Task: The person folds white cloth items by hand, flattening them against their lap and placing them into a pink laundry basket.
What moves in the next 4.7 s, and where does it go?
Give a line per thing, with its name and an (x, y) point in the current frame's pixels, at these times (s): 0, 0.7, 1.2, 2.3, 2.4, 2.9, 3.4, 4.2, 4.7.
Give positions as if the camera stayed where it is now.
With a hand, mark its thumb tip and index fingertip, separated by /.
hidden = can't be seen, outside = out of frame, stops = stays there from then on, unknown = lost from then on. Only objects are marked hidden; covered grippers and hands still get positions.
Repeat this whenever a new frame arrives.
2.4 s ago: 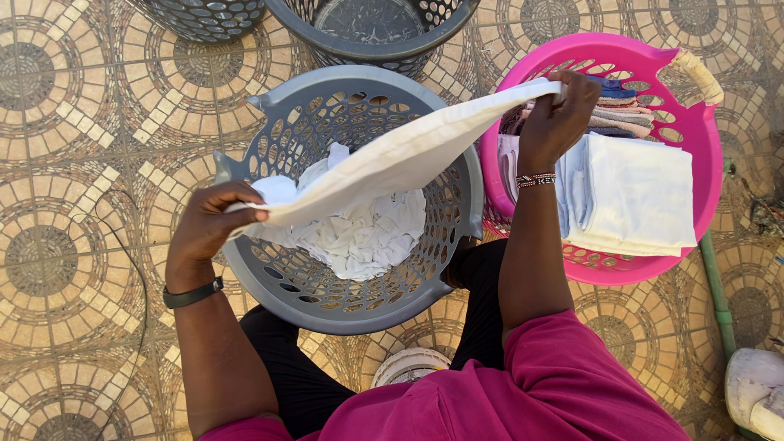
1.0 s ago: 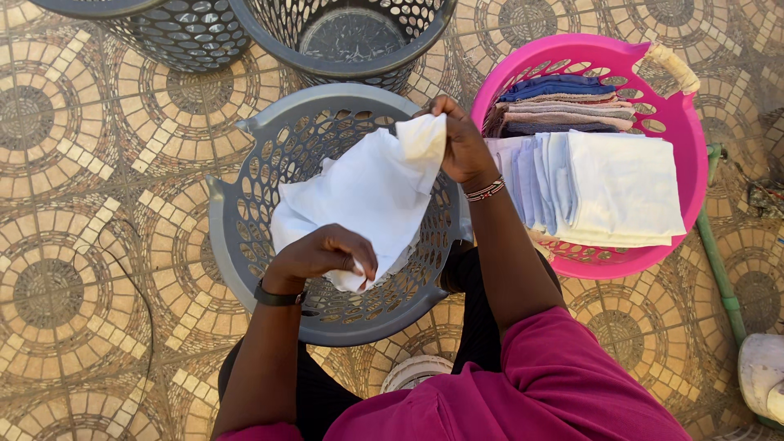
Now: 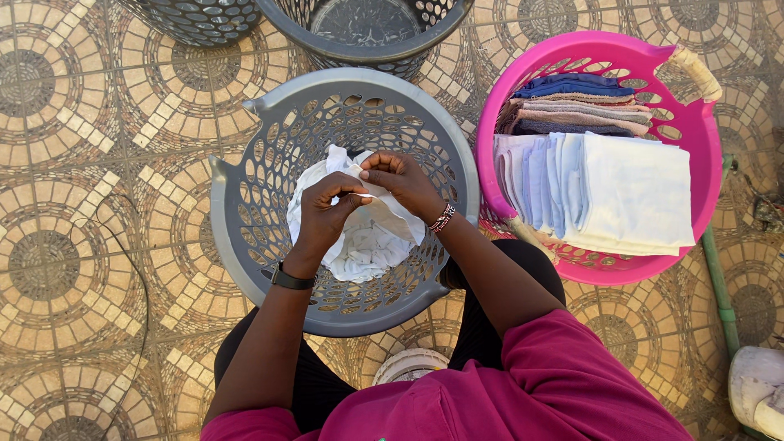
white cloth: (368, 211) (340, 199) (295, 182) (308, 171) (311, 170) (308, 166) (342, 173) (225, 193) (231, 203)
left hand: (372, 194)/(366, 193) (304, 180)/(286, 182) (171, 168)/(141, 155) (168, 163)/(156, 166) (171, 162)/(161, 166) (168, 161)/(161, 166) (285, 170)/(272, 148) (117, 210)/(136, 231) (142, 215)/(153, 221)
right hand: (361, 180)/(360, 176) (376, 196)/(367, 184) (442, 123)/(441, 124) (429, 135)/(435, 117) (432, 134)/(432, 117) (442, 112)/(449, 120) (396, 140)/(401, 146) (371, 204)/(391, 194) (343, 237)/(350, 244)

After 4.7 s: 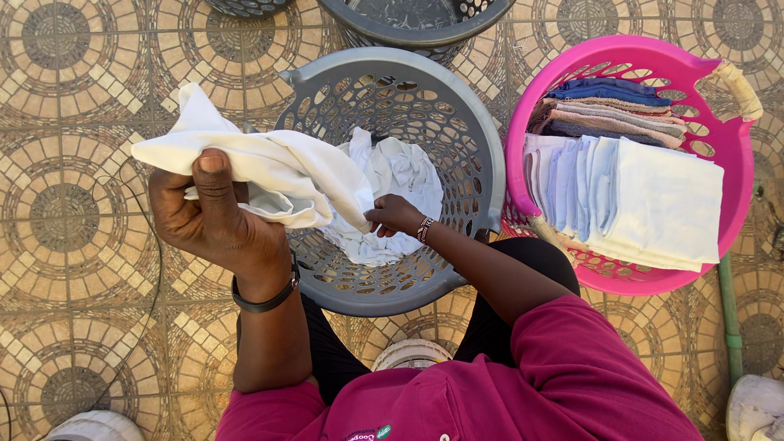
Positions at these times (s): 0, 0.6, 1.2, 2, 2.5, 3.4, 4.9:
white cloth: (270, 169) (247, 159) (366, 164) (352, 157) (345, 181) (314, 141) (401, 159)
left hand: (208, 161)/(212, 170) (28, 164)/(54, 172) (365, 143)/(354, 148) (253, 149)/(234, 109) (325, 133)/(306, 126) (185, 117)/(158, 121) (389, 152)/(382, 146)
right hand: (366, 219)/(372, 227) (435, 141)/(439, 113) (393, 157)/(393, 114) (472, 97)/(463, 94) (367, 199)/(373, 150) (455, 117)/(451, 122) (394, 154)/(393, 154)

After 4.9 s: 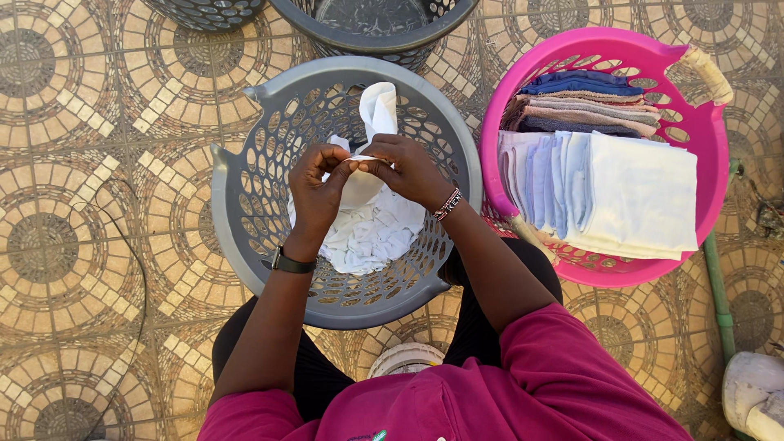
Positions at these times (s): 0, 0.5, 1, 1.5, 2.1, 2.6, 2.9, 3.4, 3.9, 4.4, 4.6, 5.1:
white cloth: (365, 172) (399, 182) (461, 183) (385, 117) (345, 206) (352, 178) (340, 185) (349, 180) (349, 182) (352, 169) (326, 137) (315, 145)
left hand: (354, 165)/(345, 160) (351, 184)/(356, 177) (353, 193)/(358, 192) (300, 154)/(301, 148) (327, 185)/(330, 154) (334, 159)/(334, 157) (294, 146)/(307, 150) (314, 152)/(317, 157) (319, 155)/(325, 164) (304, 155)/(295, 154) (173, 146)/(160, 149) (138, 149)/(138, 148)
right hand: (357, 167)/(357, 166) (426, 153)/(417, 158) (580, 123)/(572, 127) (457, 106)/(454, 90) (361, 158)/(364, 158) (366, 151)/(359, 152) (364, 150)/(360, 153) (355, 156)/(375, 161) (347, 164)/(367, 174) (380, 142)/(392, 134) (482, 103)/(483, 100) (488, 100)/(495, 102)

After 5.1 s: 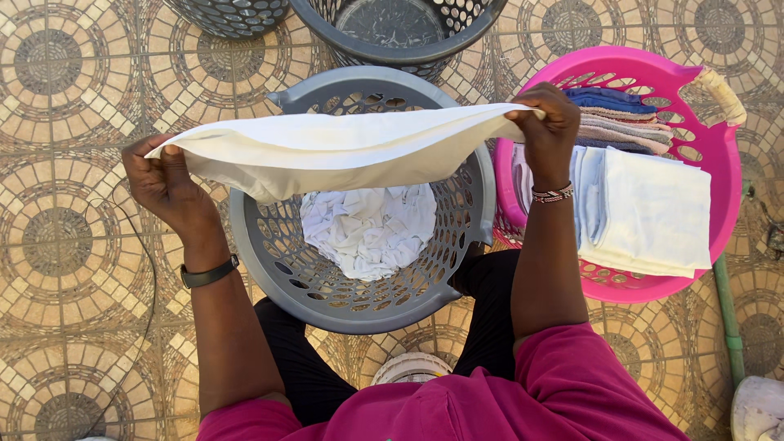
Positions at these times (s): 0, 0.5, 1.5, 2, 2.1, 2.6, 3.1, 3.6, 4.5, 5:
white cloth: (341, 149) (322, 150) (319, 151) (453, 214) (427, 227) (383, 201) (389, 207) (340, 170) (349, 159) (361, 146)
left hand: (173, 148)/(172, 146) (138, 150)/(139, 154) (156, 147)/(147, 148) (427, 300)/(430, 308) (414, 236)/(420, 240) (373, 190)/(371, 187) (364, 175)/(357, 173) (312, 154)/(303, 156) (274, 138)/(262, 140) (335, 149)/(336, 142)
right hand: (510, 112)/(516, 114) (511, 103)/(520, 101) (525, 107)/(521, 98) (488, 122)/(493, 113) (427, 156)/(428, 150) (381, 172)/(376, 172) (373, 163)/(382, 141) (401, 161)/(401, 156) (441, 119)/(433, 110) (383, 169)/(373, 174)

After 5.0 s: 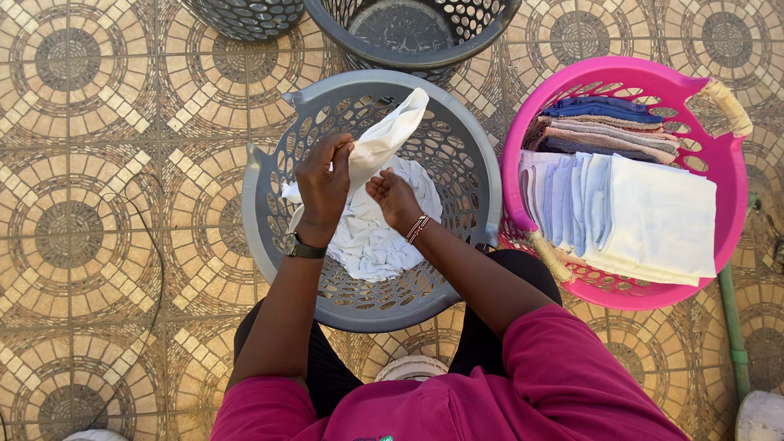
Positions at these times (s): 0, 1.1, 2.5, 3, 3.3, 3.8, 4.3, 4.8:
white cloth: (374, 145) (398, 133) (377, 210) (316, 168) (323, 172) (344, 160) (330, 153) (317, 162)
left hand: (349, 147)/(349, 140) (326, 172)/(327, 171) (325, 171)/(331, 167) (269, 149)/(258, 131) (272, 149)/(253, 140) (295, 174)/(272, 137) (291, 161)/(260, 126) (291, 163)/(261, 127)
right hand: (392, 171)/(381, 176) (411, 194)/(402, 195) (404, 142)/(385, 145) (408, 131)/(400, 126) (382, 155)/(387, 131) (405, 138)/(400, 127) (413, 141)/(410, 131) (395, 147)/(397, 151)

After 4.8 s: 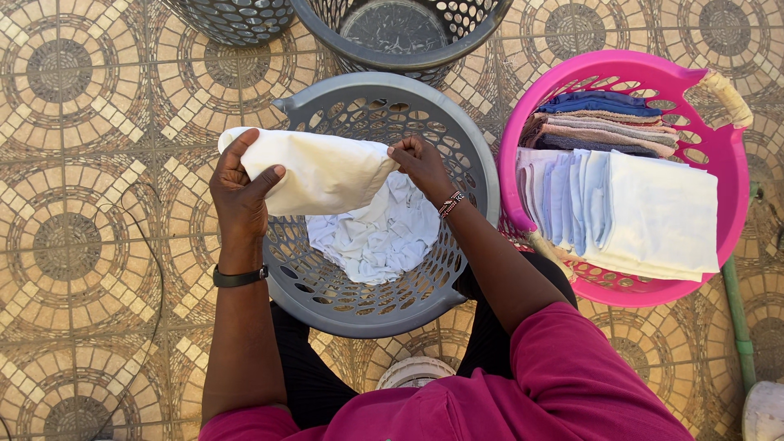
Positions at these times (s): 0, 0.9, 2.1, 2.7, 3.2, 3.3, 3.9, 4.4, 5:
white cloth: (312, 172) (308, 172) (373, 174) outside (702, 226) (714, 223) (652, 215) (640, 221) (660, 218)
left hand: (285, 174)/(253, 140) (286, 175)/(256, 140) (310, 177)/(304, 177) (652, 181)/(691, 166) (638, 293)/(643, 265) (683, 278)/(680, 255) (653, 258)/(650, 189) (600, 273)/(613, 215) (357, 235)/(348, 215)
right hand: (391, 153)/(393, 157) (382, 168)/(390, 171) (433, 135)/(438, 136) outside (760, 293)/(745, 283) (772, 272)/(758, 262) (642, 206)/(652, 181) (639, 211)/(656, 184) (429, 197)/(426, 180)

